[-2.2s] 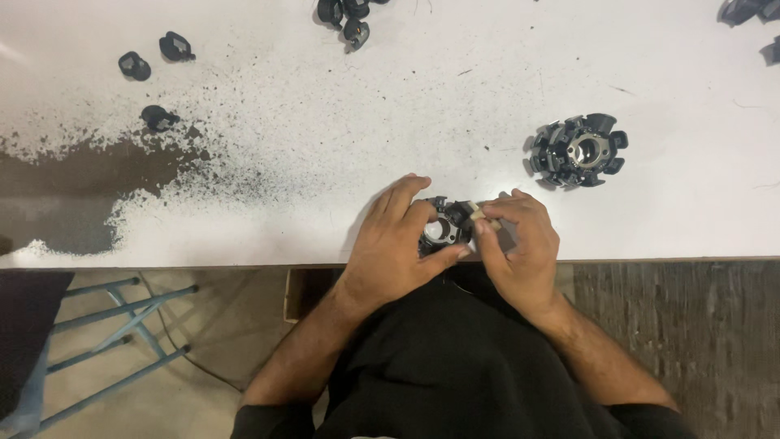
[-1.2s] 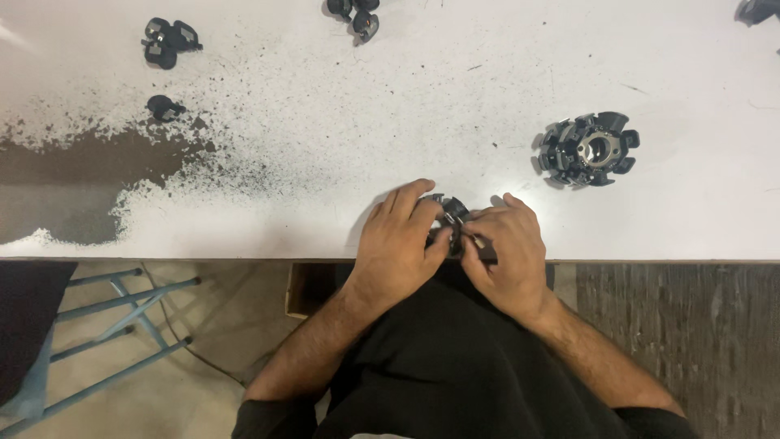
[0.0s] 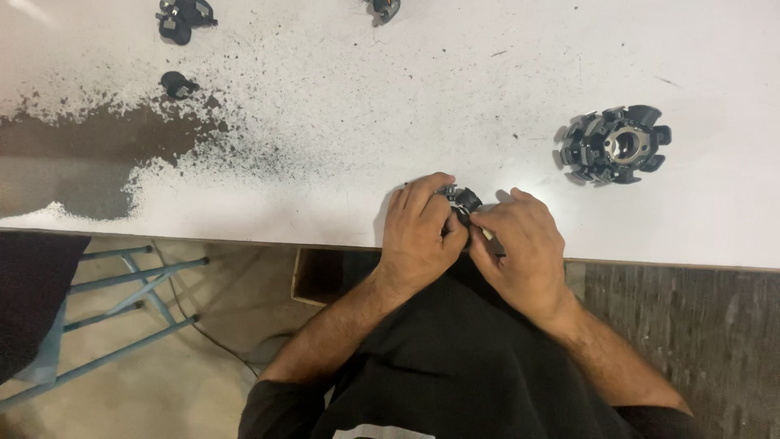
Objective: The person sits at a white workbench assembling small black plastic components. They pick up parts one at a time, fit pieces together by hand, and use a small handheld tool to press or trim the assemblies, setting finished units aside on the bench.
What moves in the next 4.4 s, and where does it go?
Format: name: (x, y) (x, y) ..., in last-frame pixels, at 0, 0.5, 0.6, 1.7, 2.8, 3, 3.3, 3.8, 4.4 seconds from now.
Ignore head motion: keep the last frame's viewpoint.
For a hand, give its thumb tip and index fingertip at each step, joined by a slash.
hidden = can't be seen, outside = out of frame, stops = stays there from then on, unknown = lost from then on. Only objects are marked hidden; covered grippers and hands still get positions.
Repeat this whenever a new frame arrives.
black stator ring with metal hub: (451, 216) (448, 216) (449, 217) (439, 219) (449, 222) (452, 221) (462, 219) (607, 146) outside
small blade with taped handle: (481, 228) (497, 223) (498, 215) (474, 209) (465, 228) (462, 225) (538, 219) (727, 224) outside
left hand: (452, 218)/(446, 215) (432, 202)/(417, 179) (439, 211)/(427, 179) (424, 213)/(430, 205) (433, 222)/(432, 208) (442, 225)/(438, 209) (483, 255)/(450, 173) (600, 191)/(665, 107) (730, 242)/outside
right hand: (471, 231)/(477, 216) (489, 221)/(499, 212) (491, 216)/(503, 208) (468, 213)/(474, 203) (461, 234)/(466, 224) (462, 231)/(465, 221) (534, 224)/(550, 222) (720, 231)/(753, 232) outside

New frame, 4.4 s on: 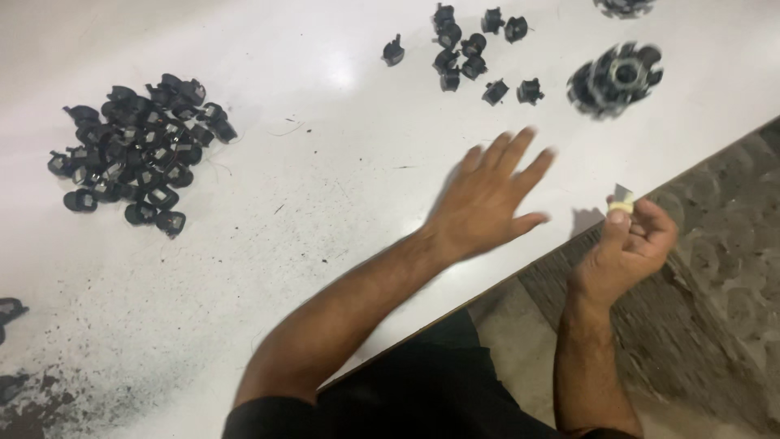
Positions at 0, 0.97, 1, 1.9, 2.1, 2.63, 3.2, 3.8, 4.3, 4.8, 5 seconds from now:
small blade with taped handle: (622, 202) (295, 405) (300, 403) (392, 257) (390, 258) (365, 281) (383, 327) (379, 325) stops
small black coil bobbin: (10, 388) hidden hidden (298, 311) (308, 302) (356, 310) stops
small black coil bobbin: (9, 310) (9, 310) (9, 310) (281, 292) stops
left hand: (540, 223)/(544, 155) (86, 283)/outside (77, 273)/outside (322, 321)/(288, 302) (332, 300)/(303, 285) (353, 325)/(352, 309) (358, 327)/(351, 331) (357, 329)/(352, 334) (356, 323)/(351, 336) (356, 329)/(355, 328) (352, 328)/(345, 329)
right hand: (624, 214)/(640, 207) (303, 402)/(306, 392) (307, 410)/(311, 400) (400, 265)/(405, 253) (395, 268)/(392, 259) (372, 320)/(367, 296) (388, 331)/(386, 325) (382, 332)/(380, 326) (386, 333)/(386, 332) (384, 332)/(378, 331) (384, 330)/(375, 329)

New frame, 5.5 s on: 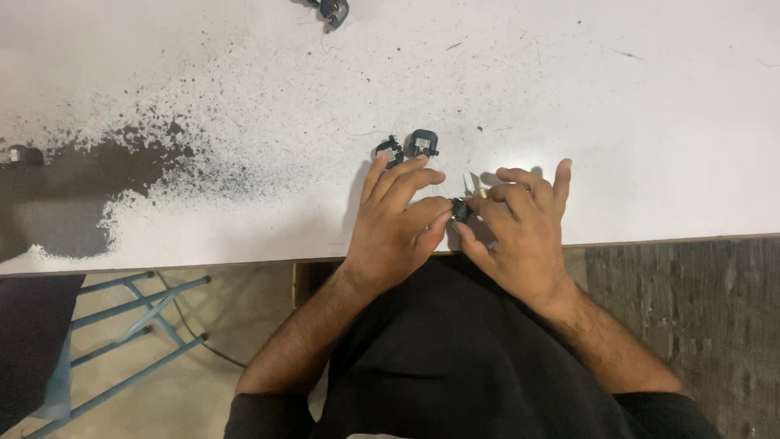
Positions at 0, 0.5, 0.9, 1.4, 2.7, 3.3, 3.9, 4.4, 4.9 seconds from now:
small blade with taped handle: (478, 189) (480, 190) (490, 196) (474, 234) (490, 220) (468, 240) (462, 241) (463, 235) (469, 193)
small black coil bobbin: (459, 210) (463, 212) (460, 211) (466, 214) (564, 171) stops
small black coil bobbin: (385, 181) (385, 181) (385, 181) (385, 181) (450, 215) stops
left hand: (440, 220)/(440, 213) (451, 228)/(451, 215) (443, 223)/(433, 223) (454, 231)/(444, 231) (443, 229)/(437, 227) (450, 232)/(443, 231) (442, 228)/(437, 227) (436, 233)/(436, 227) (437, 222)/(439, 211)
right hand: (461, 230)/(471, 204) (462, 232)/(475, 209) (475, 232)/(479, 215) (476, 245)/(479, 237) (473, 240)/(474, 227) (464, 243)/(468, 237) (462, 246)/(469, 249) (466, 245)/(465, 242) (454, 235)/(459, 205)

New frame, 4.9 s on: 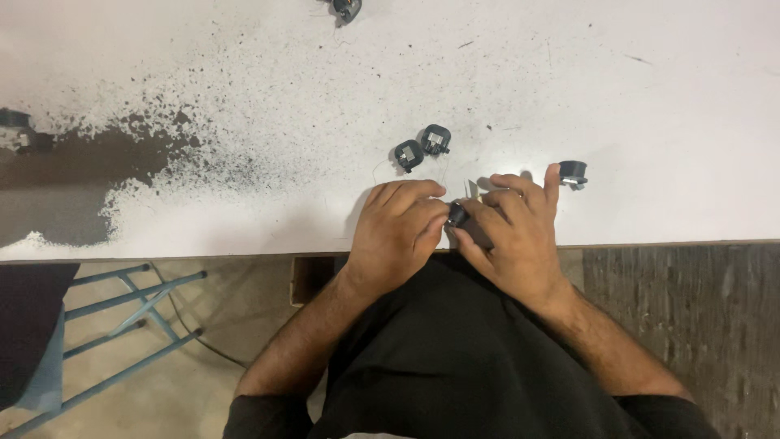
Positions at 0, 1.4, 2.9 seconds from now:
small blade with taped handle: (474, 193) (469, 200) (477, 230)
right hand: (457, 234)/(464, 205) (446, 239)/(460, 215) (479, 243)/(481, 238)

